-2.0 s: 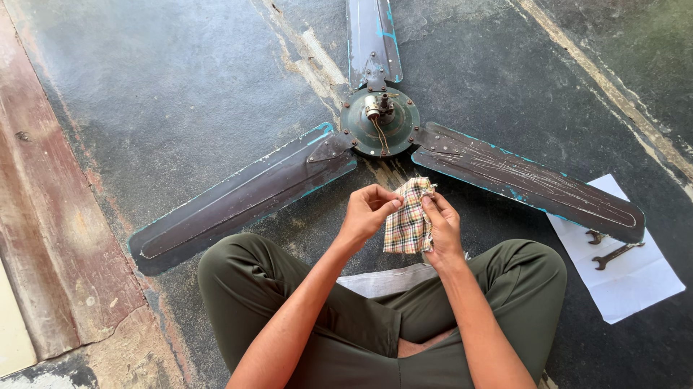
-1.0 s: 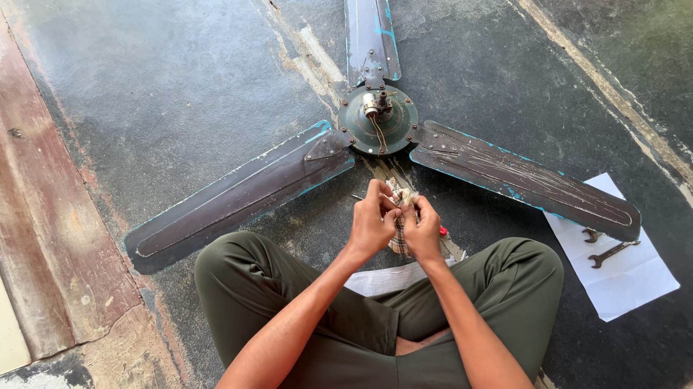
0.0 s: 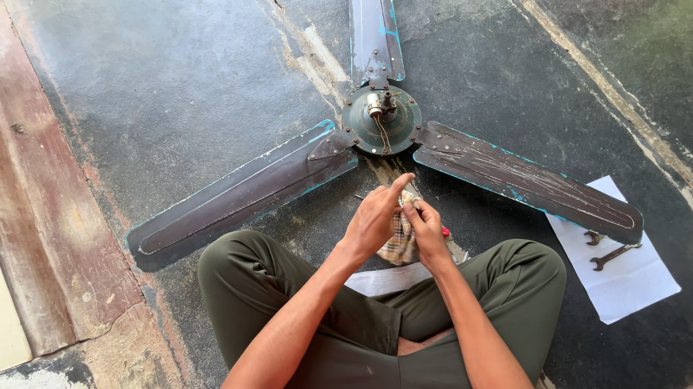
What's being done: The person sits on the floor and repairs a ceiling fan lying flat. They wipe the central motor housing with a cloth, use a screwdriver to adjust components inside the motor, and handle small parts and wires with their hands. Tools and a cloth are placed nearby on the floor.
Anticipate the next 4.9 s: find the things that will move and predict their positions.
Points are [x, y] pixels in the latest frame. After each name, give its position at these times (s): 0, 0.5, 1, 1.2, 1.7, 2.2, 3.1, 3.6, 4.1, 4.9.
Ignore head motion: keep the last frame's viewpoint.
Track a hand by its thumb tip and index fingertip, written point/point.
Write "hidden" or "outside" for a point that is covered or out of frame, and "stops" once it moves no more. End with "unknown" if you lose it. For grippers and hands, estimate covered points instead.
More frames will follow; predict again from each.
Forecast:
plaid cloth: [401, 232] [400, 219] [394, 241] [390, 245] [409, 234] [409, 234] [409, 234] [409, 234] [409, 234] [390, 224]
small dark screw: hidden hidden [396, 205] [396, 206] [407, 202] [419, 200] [614, 286] [607, 287] stops
left hand: [394, 211]/[409, 172] [393, 213]/[391, 174] [391, 198]/[384, 177] [394, 195]/[394, 193] [400, 199]/[403, 201] [414, 200]/[413, 205] [587, 280]/[586, 270] [587, 281]/[587, 269] [554, 257]/[557, 250] [365, 206]/[363, 196]
right hand: [406, 207]/[399, 207] [401, 209]/[402, 208] [399, 213]/[402, 204] [395, 214]/[397, 209] [411, 207]/[410, 199] [426, 202]/[424, 196] [603, 289]/[609, 287] [592, 290]/[599, 289] [615, 266]/[619, 264] [402, 204]/[408, 194]

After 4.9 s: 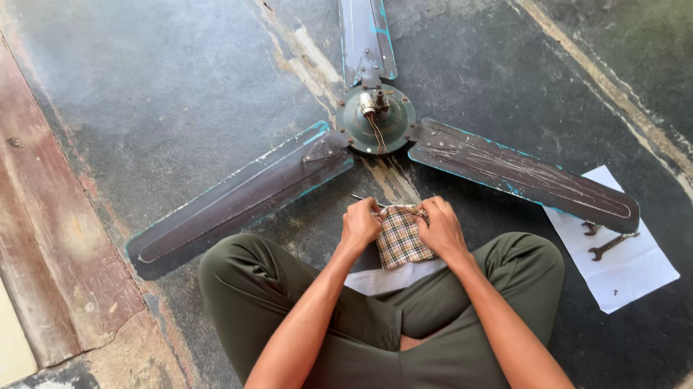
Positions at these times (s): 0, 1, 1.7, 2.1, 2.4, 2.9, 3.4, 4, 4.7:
plaid cloth: [403, 237] [396, 238] [396, 238] [396, 238] [396, 238] [396, 238] [388, 247] [391, 255] [443, 215]
white capacitor with bracket and wires: [367, 105] [379, 106] [378, 115] [379, 120] [381, 127] [385, 174] [370, 177] [368, 173] [382, 181]
left hand: [378, 218]/[375, 208] [388, 133]/[378, 98] [386, 133]/[378, 112] [386, 139]/[378, 115] [388, 147]/[380, 121] [377, 174]/[378, 167] [363, 176]/[370, 165] [362, 172]/[371, 163] [378, 181]/[388, 169]
right hand: [416, 217]/[421, 207] [395, 126]/[398, 108] [398, 130]/[398, 119] [398, 134]/[397, 122] [401, 141]/[399, 129] [407, 176]/[406, 159] [390, 241]/[400, 219] [406, 240]/[417, 242] [452, 206]/[459, 184]

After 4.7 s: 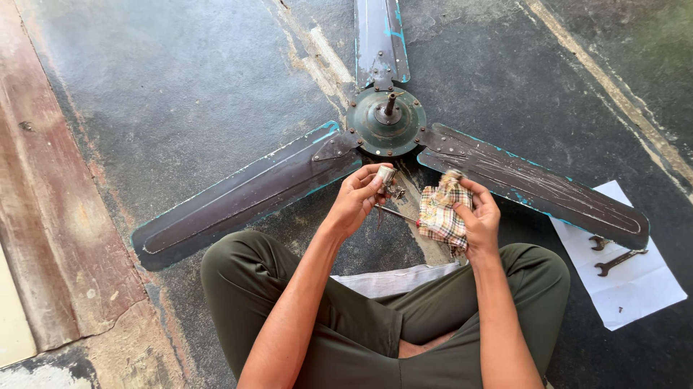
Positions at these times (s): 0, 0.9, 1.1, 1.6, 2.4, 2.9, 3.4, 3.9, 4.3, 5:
plaid cloth: [445, 212] [433, 214] [422, 206] [410, 198] [407, 199] [404, 196] [422, 205] [413, 217] [436, 188] [426, 208]
white capacitor with bracket and wires: [386, 178] [396, 187] [400, 191] [391, 191] [390, 194] [389, 194] [386, 178] [398, 188] stops
left hand: [380, 177]/[390, 165] [391, 188]/[398, 177] [396, 193]/[403, 182] [393, 194]/[394, 184] [393, 195]/[391, 188] [393, 193]/[394, 187] [382, 178]/[388, 172] [398, 193]/[401, 184] [394, 191]/[397, 180] [395, 192]/[396, 178]
right hand: [455, 202]/[461, 181] [453, 192]/[451, 191] [430, 202]/[428, 193] [408, 214]/[403, 203] [408, 215]/[401, 210] [412, 213]/[404, 206] [448, 198]/[439, 189] [424, 199]/[423, 194] [428, 209]/[414, 189] [449, 199]/[453, 182]

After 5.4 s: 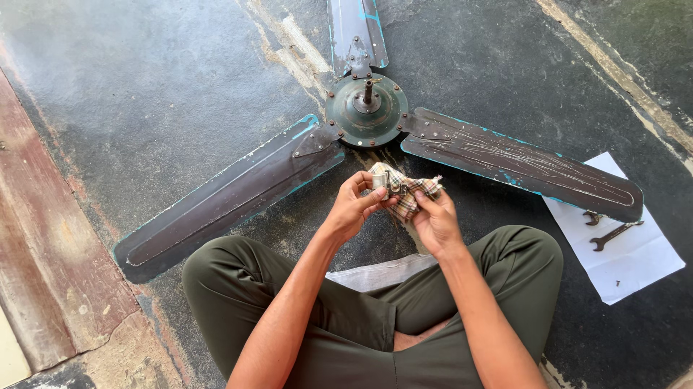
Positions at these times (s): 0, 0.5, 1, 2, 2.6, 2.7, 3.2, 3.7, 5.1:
plaid cloth: [406, 193] [404, 202] [416, 189] [414, 200] [415, 206] [414, 207] [414, 207] [414, 209] [405, 209]
white capacitor with bracket and wires: [381, 182] [379, 181] [375, 180] [376, 185] [389, 194] [386, 193] [388, 196] [384, 191] [389, 188]
left hand: [383, 188]/[382, 180] [381, 184]/[380, 180] [379, 181]/[376, 180] [386, 191]/[377, 180] [401, 207]/[389, 193] [400, 206]/[388, 193] [401, 208]/[389, 194] [396, 205]/[386, 193] [387, 189]/[390, 188]
right hand: [418, 191]/[419, 184] [418, 191]/[412, 186] [431, 186]/[433, 184] [417, 190]/[421, 185] [407, 192]/[412, 186] [408, 193]/[412, 186] [408, 194]/[411, 186] [409, 196]/[410, 183] [410, 203]/[399, 194]

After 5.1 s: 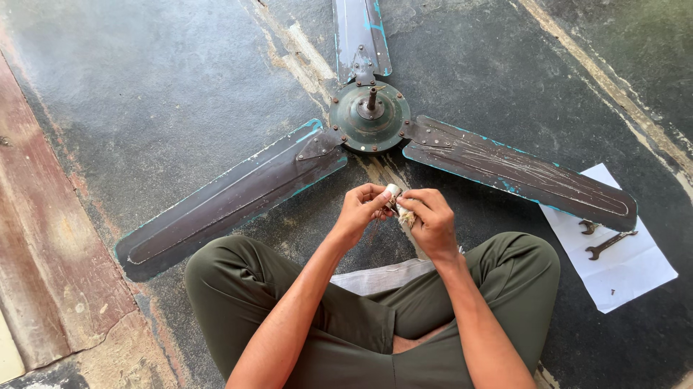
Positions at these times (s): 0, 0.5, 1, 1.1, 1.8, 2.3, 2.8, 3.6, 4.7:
plaid cloth: [407, 214] [414, 202] [411, 202] [407, 204] [404, 222] [406, 216] [399, 216] [407, 208] [399, 216]
white capacitor with bracket and wires: [391, 193] [398, 196] [393, 195] [395, 192] [394, 202] [405, 192] [387, 185] [393, 195] [390, 195]
left hand: [389, 194]/[392, 193] [394, 201]/[395, 195] [389, 195]/[396, 189] [389, 195]/[396, 188] [392, 208]/[392, 192] [382, 190]/[363, 192] [381, 190]/[383, 186] [386, 200]/[386, 197] [389, 204]/[388, 188]
right hand: [411, 208]/[401, 199] [421, 201]/[417, 191] [418, 202]/[411, 192] [420, 199]/[413, 189] [401, 210]/[401, 197] [415, 194]/[417, 190] [407, 205]/[410, 188] [412, 200]/[406, 187] [416, 200]/[418, 191]

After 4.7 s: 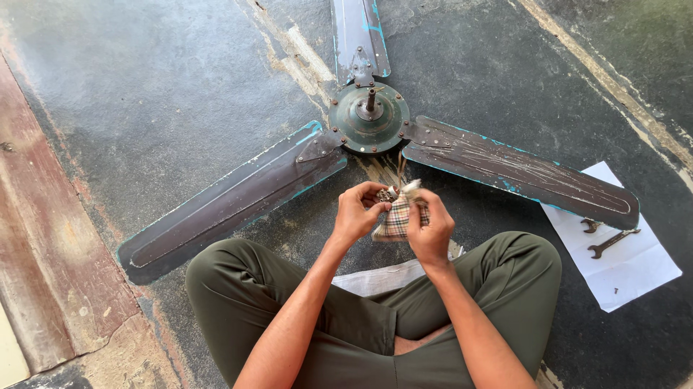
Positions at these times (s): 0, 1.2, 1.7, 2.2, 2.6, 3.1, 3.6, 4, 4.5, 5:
plaid cloth: [397, 216] [394, 223] [397, 241] [399, 243] [399, 243] [390, 241] [406, 224] [394, 217] [396, 221] [395, 244]
white capacitor with bracket and wires: [389, 196] [387, 193] [390, 204] [391, 205] [387, 203] [383, 199] [384, 191] [387, 184] [385, 180] [396, 193]
left hand: [387, 205]/[386, 189] [377, 194]/[377, 184] [383, 198]/[387, 195] [382, 197]/[385, 195] [376, 193]/[378, 190] [375, 192]/[375, 188] [369, 186]/[373, 187] [371, 188]/[373, 189] [364, 182]/[370, 186] [375, 188]/[385, 187]
right hand: [414, 200]/[416, 191] [401, 214]/[392, 199] [404, 205]/[397, 200] [405, 208]/[397, 198] [403, 209]/[395, 200] [399, 209]/[393, 200] [421, 199]/[420, 190] [405, 206]/[407, 194] [413, 209]/[409, 199] [402, 216]/[403, 201]

